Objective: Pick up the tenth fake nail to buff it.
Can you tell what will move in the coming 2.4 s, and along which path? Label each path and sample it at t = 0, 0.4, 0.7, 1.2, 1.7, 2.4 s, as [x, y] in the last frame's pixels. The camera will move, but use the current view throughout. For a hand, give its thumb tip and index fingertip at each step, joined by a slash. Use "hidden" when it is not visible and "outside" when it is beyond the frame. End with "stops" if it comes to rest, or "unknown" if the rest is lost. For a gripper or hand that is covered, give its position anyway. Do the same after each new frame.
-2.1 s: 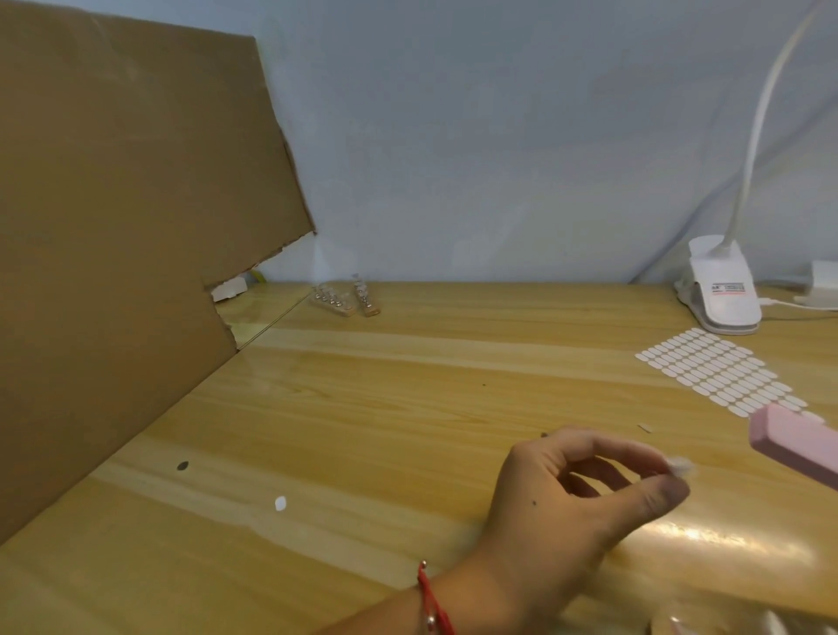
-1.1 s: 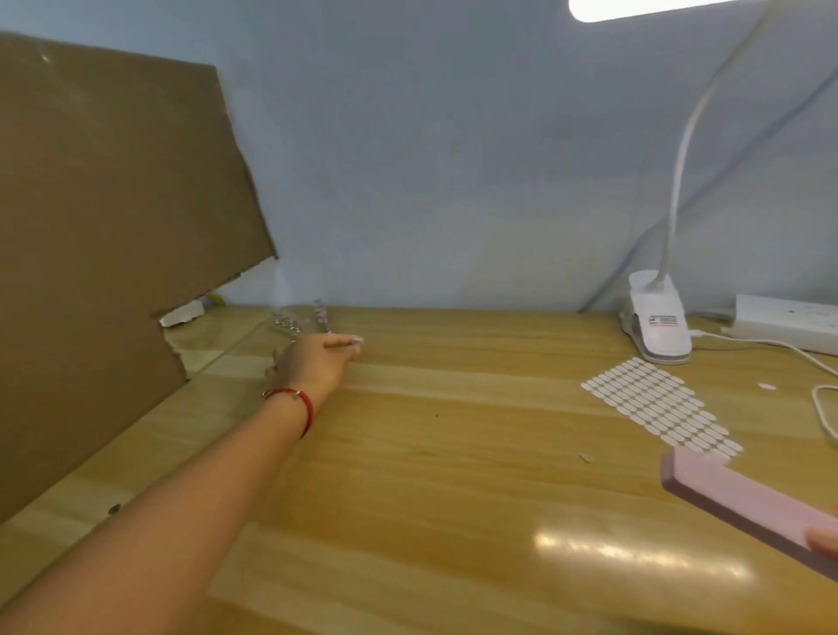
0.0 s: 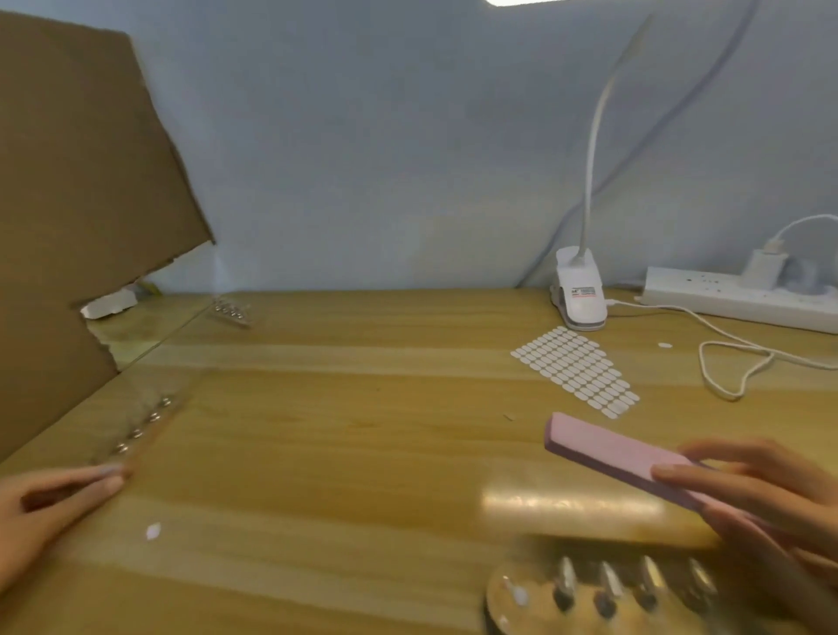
pink nail buffer block: hidden hidden [720, 465] [646, 484] [653, 478] [631, 487]

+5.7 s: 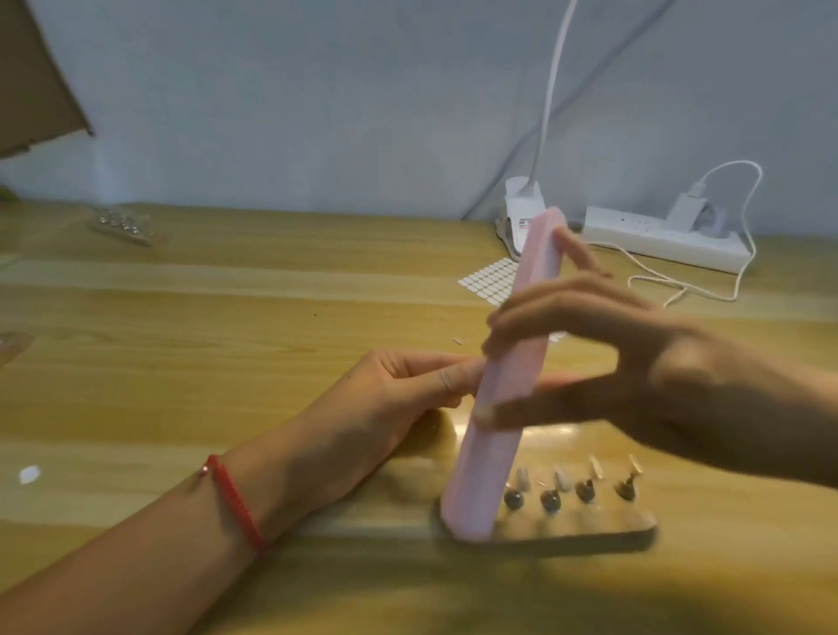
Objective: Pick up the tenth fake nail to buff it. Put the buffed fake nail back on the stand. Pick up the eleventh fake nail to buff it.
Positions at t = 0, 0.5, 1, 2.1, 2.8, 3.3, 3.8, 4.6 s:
pink nail buffer block: hidden hidden hidden [676, 355] [670, 364] [666, 364] [668, 360] [560, 365]
wide fake nail on metal holder: hidden hidden hidden [460, 465] [477, 491] [462, 497] stops
fake nail on metal holder: [521, 482] [521, 482] [521, 482] [521, 482] [521, 482] [509, 483] [468, 449] hidden

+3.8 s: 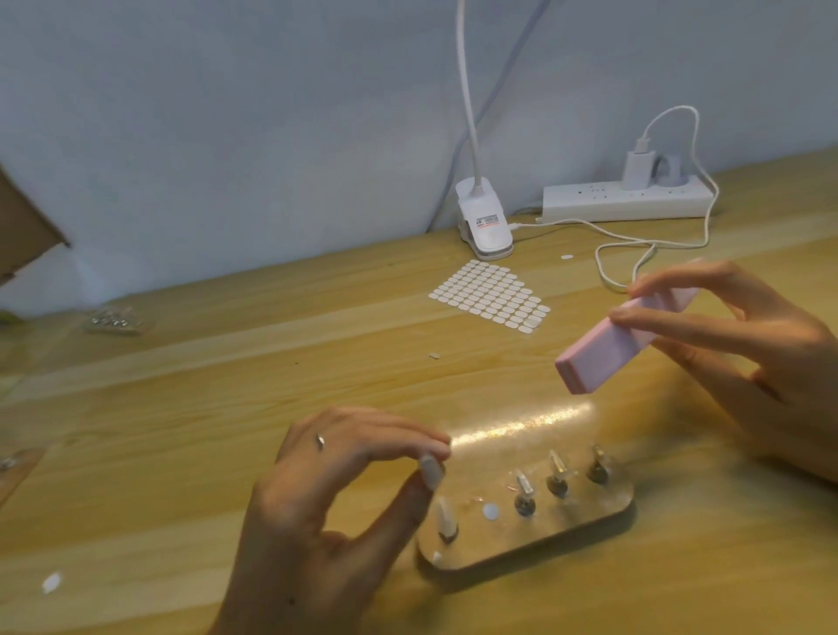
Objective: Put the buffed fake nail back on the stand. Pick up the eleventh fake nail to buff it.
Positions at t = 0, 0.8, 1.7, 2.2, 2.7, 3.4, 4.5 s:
pink nail buffer block: [628, 330] [515, 364] [510, 374] [492, 410] [486, 424] [487, 431] [540, 333]
fake nail on metal holder: [431, 471] hidden hidden hidden hidden hidden [489, 403]
left hand: [467, 460]/[460, 451] [471, 416]/[481, 391] [477, 423]/[486, 399] [493, 414]/[488, 400] [472, 432]/[491, 409] [480, 424]/[491, 402] [487, 430]/[493, 406]
right hand: [667, 334]/[618, 302] [554, 360]/[505, 331] [549, 361]/[491, 357] [542, 385]/[481, 384] [527, 394]/[471, 397] [534, 404]/[468, 413] [554, 338]/[522, 301]

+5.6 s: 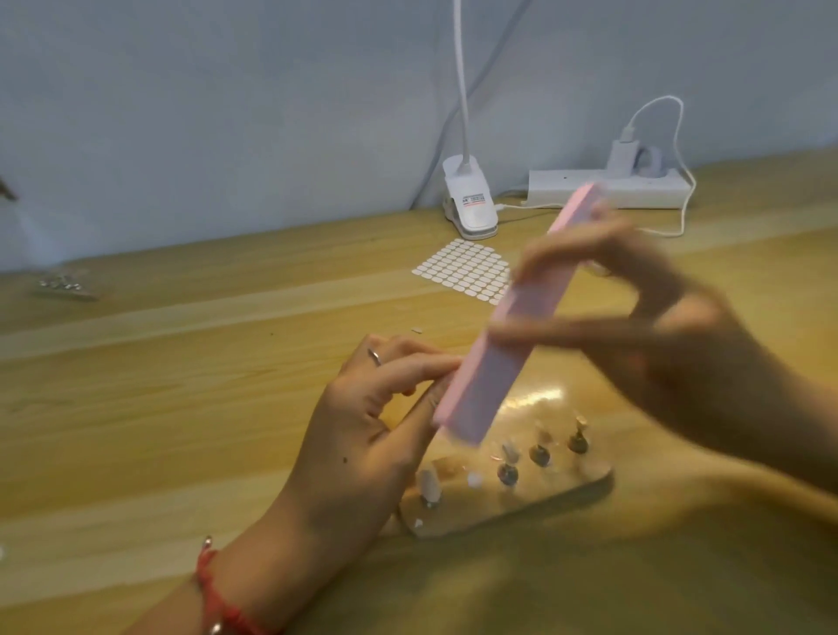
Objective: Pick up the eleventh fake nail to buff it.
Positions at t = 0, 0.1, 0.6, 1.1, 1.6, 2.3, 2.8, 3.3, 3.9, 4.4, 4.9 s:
pink nail buffer block: [520, 314] [490, 359] [479, 389] [474, 395] [472, 409] [468, 388] [515, 331] [527, 324] [557, 279] [557, 275] [531, 316]
fake nail on metal holder: hidden hidden hidden hidden [457, 362] [459, 354] [452, 356] [446, 355] [440, 353] [444, 347] [466, 375]
left hand: [477, 385]/[489, 361] [463, 379]/[486, 363] [471, 383]/[484, 367] [476, 386]/[490, 377] [457, 376]/[483, 371] [465, 384]/[482, 370] [476, 387]/[465, 357] [452, 395]/[477, 370] [435, 373]/[442, 324] [447, 384]/[462, 351] [463, 396]/[481, 378]
right hand: [551, 313]/[494, 309] [527, 352]/[468, 358] [506, 389]/[454, 385] [520, 366]/[460, 380] [526, 368]/[463, 380] [513, 376]/[457, 360] [552, 327]/[490, 322] [557, 324]/[496, 317] [582, 296]/[518, 280] [586, 290]/[530, 263] [537, 338]/[467, 345]

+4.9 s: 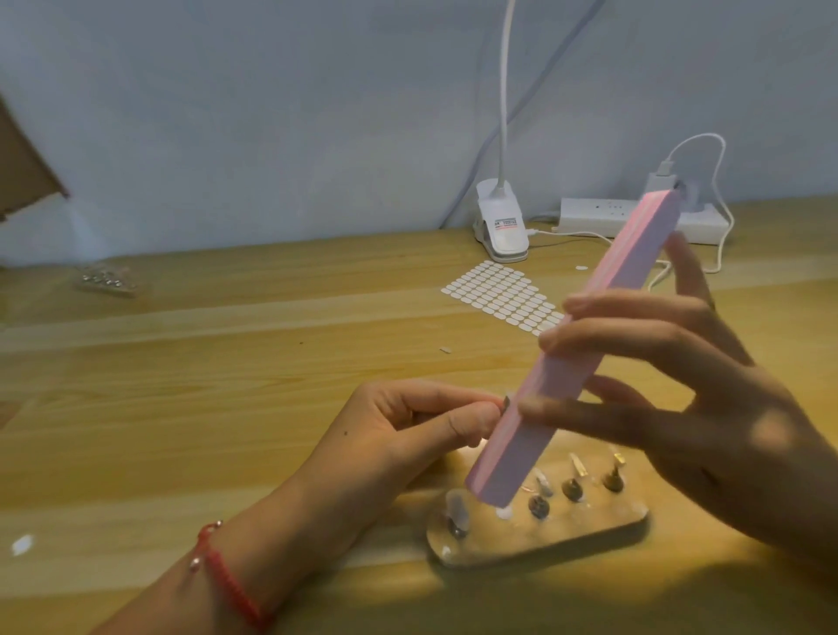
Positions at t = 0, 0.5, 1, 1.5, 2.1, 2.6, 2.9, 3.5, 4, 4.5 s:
pink nail buffer block: [576, 347] [562, 349] [583, 319] [595, 304] [532, 394] [529, 419] [531, 407] [572, 332] [566, 333] [543, 360]
fake nail on metal holder: [505, 402] hidden hidden hidden [498, 396] [505, 401] [501, 398] [495, 388] hidden hidden
left hand: [504, 424]/[518, 406] [502, 425]/[517, 417] [502, 418]/[514, 409] [492, 411]/[509, 409] [502, 416]/[511, 427] [519, 427]/[516, 431] [496, 415]/[512, 436] [507, 432]/[507, 425] [492, 415]/[509, 396] [494, 416]/[516, 393]
right hand: [581, 369]/[509, 372] [581, 355]/[530, 344] [601, 336]/[548, 317] [612, 318]/[560, 296] [570, 382]/[511, 379] [560, 404]/[511, 407] [576, 390]/[516, 390] [593, 342]/[541, 332] [590, 337]/[540, 327] [581, 362]/[519, 354]

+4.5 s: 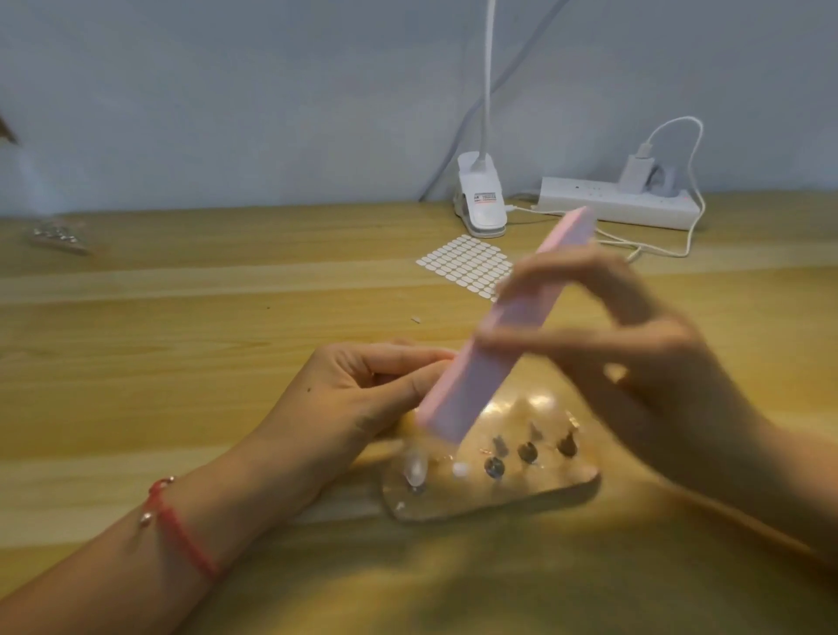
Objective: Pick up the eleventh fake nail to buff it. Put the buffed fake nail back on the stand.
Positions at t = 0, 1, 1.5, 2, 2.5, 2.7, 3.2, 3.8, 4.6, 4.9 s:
pink nail buffer block: [507, 326] [478, 377] [460, 417] [494, 356] [563, 281] [564, 287] [564, 296] [550, 310] stops
fake nail on metal holder: hidden hidden hidden hidden [468, 364] [445, 332] [441, 359] [451, 430] [461, 452] [453, 459]
left hand: [453, 376]/[478, 357] [450, 372]/[472, 353] [457, 387]/[482, 367] [458, 385]/[479, 359] [461, 383]/[480, 357] [446, 356]/[463, 325] [468, 383]/[443, 351] [498, 472]/[451, 459] [490, 486]/[477, 406] [488, 508]/[475, 417]
right hand: [543, 330]/[483, 318] [526, 363]/[473, 347] [513, 384]/[448, 380] [530, 356]/[472, 345] [585, 286]/[555, 245] [583, 299]/[552, 268] [586, 310]/[547, 284] [577, 330]/[531, 303] [582, 322]/[536, 298] [581, 322]/[535, 299]

